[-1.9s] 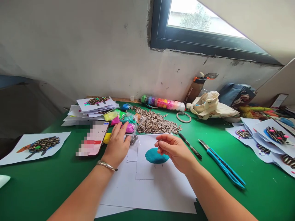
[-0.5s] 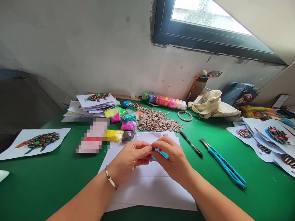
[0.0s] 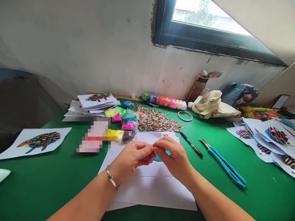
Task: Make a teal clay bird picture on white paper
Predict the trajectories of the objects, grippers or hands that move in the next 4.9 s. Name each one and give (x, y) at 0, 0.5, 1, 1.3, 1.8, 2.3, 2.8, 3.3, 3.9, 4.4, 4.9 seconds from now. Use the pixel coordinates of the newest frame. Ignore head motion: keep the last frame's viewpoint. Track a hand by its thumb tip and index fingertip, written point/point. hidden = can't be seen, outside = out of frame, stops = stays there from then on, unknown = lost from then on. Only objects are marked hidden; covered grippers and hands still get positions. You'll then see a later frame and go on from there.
left hand: (156, 146)/(156, 156) (156, 145)/(156, 155) (157, 147)/(155, 154) (157, 148)/(154, 154) (157, 148)/(153, 157) (157, 147)/(153, 154) (157, 149)/(153, 156) (154, 144)/(153, 149) (155, 145)/(155, 149) (156, 148)/(152, 153) (156, 146)/(153, 153)
right hand: (155, 148)/(152, 150) (156, 148)/(152, 151) (156, 149)/(152, 152) (156, 150)/(151, 151) (156, 151)/(151, 154) (155, 150)/(151, 153) (156, 151)/(154, 155) (159, 146)/(154, 147) (158, 146)/(152, 150) (154, 150)/(155, 156) (155, 148)/(154, 154)

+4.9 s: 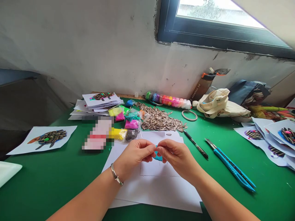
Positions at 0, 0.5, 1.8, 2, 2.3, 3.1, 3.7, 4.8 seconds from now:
right hand: (158, 148)/(157, 154) (159, 146)/(155, 147) (160, 142)/(161, 151) (159, 145)/(161, 151) (158, 146)/(157, 151) (158, 146)/(159, 155) (157, 147)/(160, 156) (155, 151)/(153, 155)

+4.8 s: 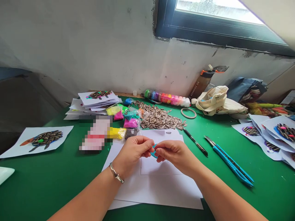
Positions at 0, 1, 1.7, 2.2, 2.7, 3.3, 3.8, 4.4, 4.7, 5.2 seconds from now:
small dark clay strip: (155, 149) (170, 160) (167, 160) (169, 161) (169, 162) (169, 161) (168, 162) stops
left hand: (157, 141)/(154, 148) (160, 147)/(158, 151) (160, 147)/(159, 152) (160, 147)/(159, 152) (159, 149)/(159, 153) (159, 148)/(159, 152) (160, 147)/(159, 153) (159, 148)/(158, 153) (160, 151)/(160, 157) (160, 165)/(164, 168)
right hand: (156, 150)/(153, 154) (173, 162)/(169, 161) (173, 162)/(166, 158) (173, 162)/(169, 162) (170, 163)/(167, 163) (170, 161)/(170, 166) (173, 164)/(171, 167) (172, 165)/(172, 167) (171, 165)/(171, 168) (172, 165)/(169, 169)

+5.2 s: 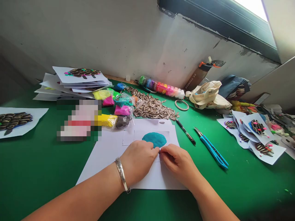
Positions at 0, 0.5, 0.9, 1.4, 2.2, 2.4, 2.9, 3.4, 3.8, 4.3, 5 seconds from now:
left hand: (152, 154)/(155, 156) (154, 154)/(156, 156) (154, 153)/(152, 158) (153, 154)/(151, 161) (153, 148)/(156, 152) (153, 144)/(157, 148) (151, 143)/(154, 146) stops
right hand: (163, 153)/(160, 157) (166, 154)/(160, 156) (166, 156)/(157, 155) (166, 154)/(157, 152) (166, 158)/(157, 156) (167, 158)/(158, 154) (166, 157)/(157, 154) (166, 156)/(157, 150) (166, 155)/(158, 151) (166, 158)/(159, 156) (166, 158)/(160, 159)

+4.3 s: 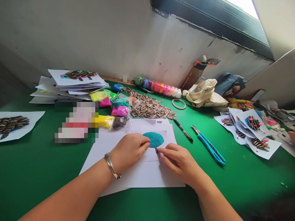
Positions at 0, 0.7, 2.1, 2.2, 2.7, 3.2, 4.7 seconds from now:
small dark clay strip: hidden hidden hidden hidden (147, 139) (154, 146) (149, 151)
left hand: (148, 143)/(151, 146) (148, 144)/(151, 147) (149, 141)/(151, 146) (150, 139)/(151, 146) (151, 138)/(156, 135) (144, 132)/(147, 131) (144, 152)/(146, 155)
right hand: (163, 156)/(157, 155) (164, 157)/(157, 158) (164, 156)/(156, 154) (165, 154)/(157, 151) (150, 142)/(143, 139) (158, 146)/(153, 147) (153, 152)/(148, 152)

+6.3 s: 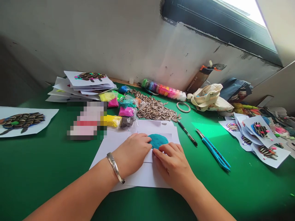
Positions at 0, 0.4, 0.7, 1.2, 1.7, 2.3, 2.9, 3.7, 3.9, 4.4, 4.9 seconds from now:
right hand: (158, 155)/(152, 152) (157, 156)/(152, 153) (158, 157)/(154, 155) (161, 161)/(155, 155) (159, 160)/(153, 152) (155, 161)/(152, 151) (157, 160)/(152, 152) (158, 159)/(154, 153) (159, 159)/(155, 154) (159, 162)/(153, 155) (159, 163)/(154, 156)

